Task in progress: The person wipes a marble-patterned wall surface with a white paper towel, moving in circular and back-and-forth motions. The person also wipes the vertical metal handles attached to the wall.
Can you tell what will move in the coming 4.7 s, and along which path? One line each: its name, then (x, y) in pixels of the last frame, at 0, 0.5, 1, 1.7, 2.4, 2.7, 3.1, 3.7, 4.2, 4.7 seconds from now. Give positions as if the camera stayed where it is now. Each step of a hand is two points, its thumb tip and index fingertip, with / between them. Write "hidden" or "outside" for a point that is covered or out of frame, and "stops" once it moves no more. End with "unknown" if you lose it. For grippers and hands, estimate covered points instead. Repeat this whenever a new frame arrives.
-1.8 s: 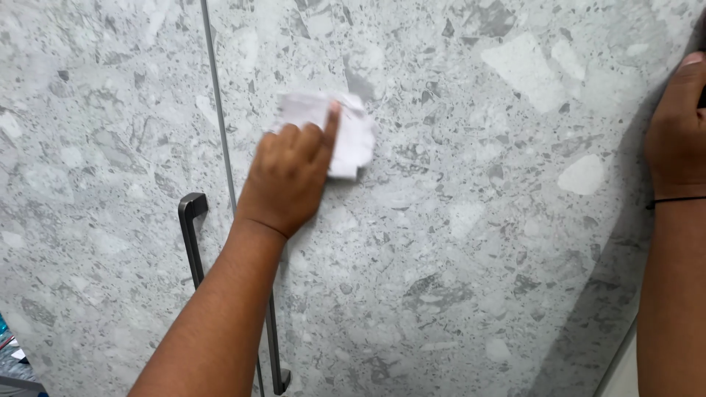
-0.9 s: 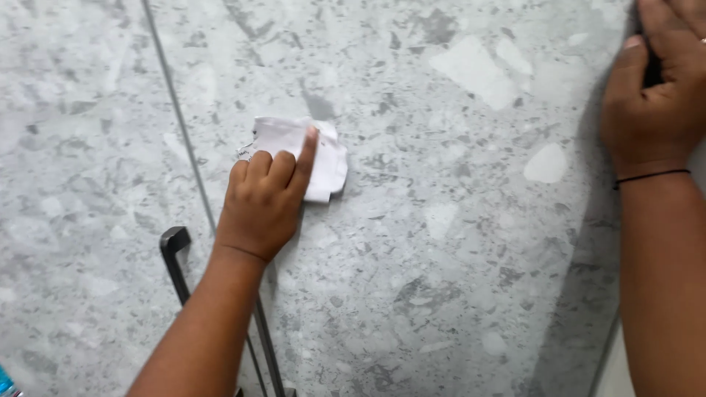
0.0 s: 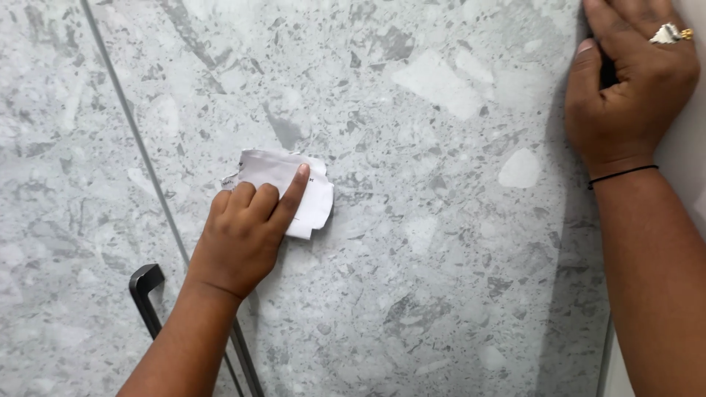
folded white cloth: (287, 187) (275, 183) (251, 173) (276, 187) (240, 169) (242, 168) (265, 179) (241, 167) (272, 181) (254, 174)
left hand: (273, 209)/(301, 167) (271, 204)/(281, 158) (269, 204)/(266, 153) (267, 206)/(286, 161) (241, 195)/(243, 143) (251, 192)/(238, 145) (264, 200)/(269, 152) (249, 193)/(243, 144) (267, 200)/(277, 154) (260, 199)/(260, 150)
right hand: (609, 69)/(592, 23) (609, 67)/(593, 13) (611, 70)/(594, 23) (608, 60)/(592, 12) stops

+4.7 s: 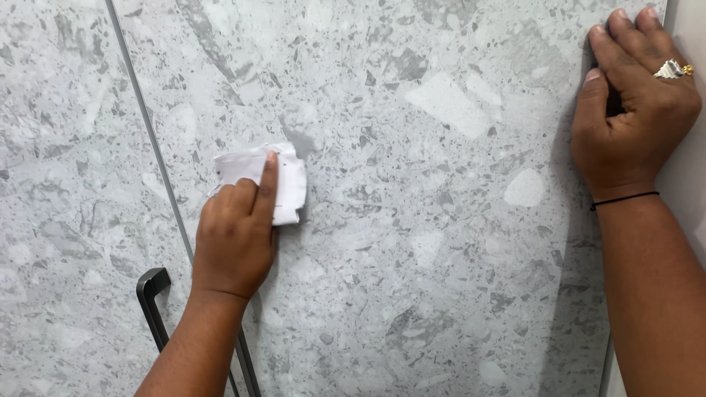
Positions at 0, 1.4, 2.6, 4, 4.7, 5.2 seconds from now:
folded white cloth: (261, 180) (283, 200) (214, 120) (171, 131) (184, 133) (197, 136)
left hand: (265, 204)/(268, 156) (275, 224)/(287, 176) (239, 148)/(223, 101) (204, 170)/(194, 143) (220, 157)/(203, 117) (223, 163)/(217, 127)
right hand: (609, 84)/(593, 40) (596, 72)/(590, 46) (612, 101)/(591, 59) (601, 87)/(582, 47) stops

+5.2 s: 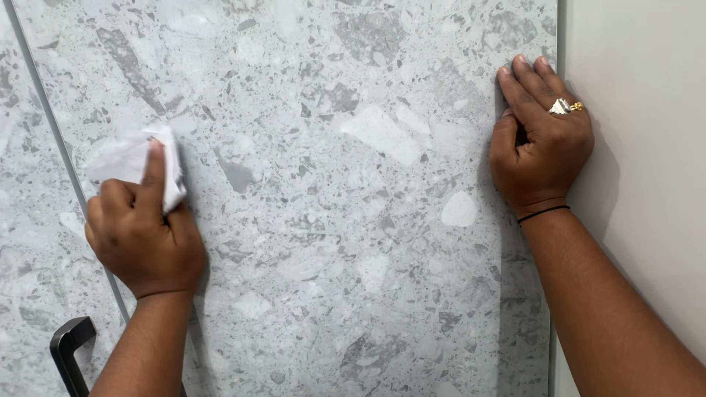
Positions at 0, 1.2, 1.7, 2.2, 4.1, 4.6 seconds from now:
folded white cloth: (138, 167) (295, 144) (407, 185) (300, 201) (72, 225) (39, 220)
left hand: (168, 193)/(160, 156) (334, 163)/(304, 122) (402, 200)/(425, 166) (313, 222)/(309, 178) (59, 248)/(84, 200) (45, 242)/(48, 194)

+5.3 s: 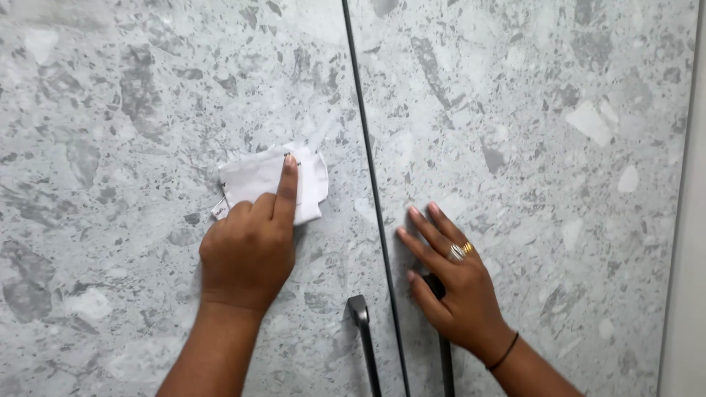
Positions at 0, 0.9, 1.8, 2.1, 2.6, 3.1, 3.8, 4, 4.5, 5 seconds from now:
folded white cloth: (274, 185) (278, 172) (282, 206) (266, 205) (195, 190) (152, 183) (201, 244) (115, 196) (113, 213) (100, 243)
left hand: (282, 205)/(287, 160) (276, 202)/(285, 149) (278, 228)/(289, 181) (269, 221)/(272, 183) (213, 209)/(202, 169) (148, 201)/(164, 156) (191, 253)/(209, 214) (138, 214)/(129, 174) (117, 234)/(128, 188) (118, 264)/(122, 218)
right hand: (410, 274)/(397, 231) (437, 295)/(456, 278) (446, 305)/(468, 274) (444, 303)/(463, 280) (398, 280)/(418, 244) (281, 176)/(275, 125) (284, 175)/(272, 129) (281, 177)/(265, 133) stops

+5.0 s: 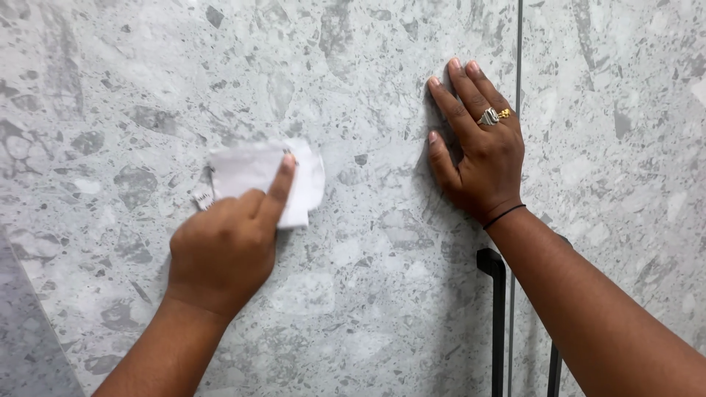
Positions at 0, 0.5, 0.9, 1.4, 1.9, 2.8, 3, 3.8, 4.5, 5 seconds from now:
folded white cloth: (264, 183) (246, 206) (236, 216) (256, 263) (227, 275) (225, 315) (216, 317) (223, 359) (353, 364) (438, 341)
left hand: (277, 205)/(284, 160) (255, 227)/(267, 178) (239, 236)/(257, 187) (257, 284)/(272, 236) (247, 297)/(247, 247) (240, 332)/(242, 283) (221, 341)/(235, 289) (228, 378)/(243, 325) (353, 388)/(361, 340) (435, 361)/(441, 317)
right hand: (436, 132)/(433, 81) (437, 132)/(434, 81) (437, 131)/(434, 80) (437, 131)/(434, 80) (436, 129)/(434, 81) (437, 129)/(432, 83) (436, 129)/(432, 82) (435, 132)/(431, 86) (451, 210)/(444, 178) (486, 370)/(500, 328)

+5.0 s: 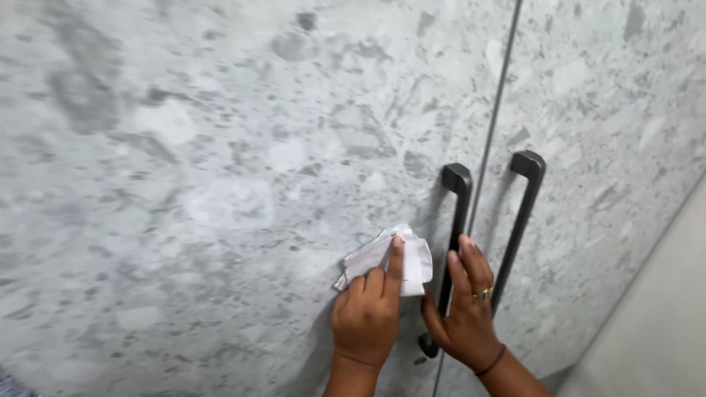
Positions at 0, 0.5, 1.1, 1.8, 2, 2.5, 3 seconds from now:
folded white cloth: (386, 262) (401, 281) (393, 282) (403, 262) (398, 237) (396, 221) (400, 234)
left hand: (381, 281)/(392, 238) (414, 295)/(409, 259) (414, 288)/(396, 256) (417, 272)/(403, 234) (402, 257)/(401, 214) (406, 232)/(399, 197) (402, 249)/(406, 206)
right hand: (429, 289)/(449, 250) (431, 298)/(434, 274) stops

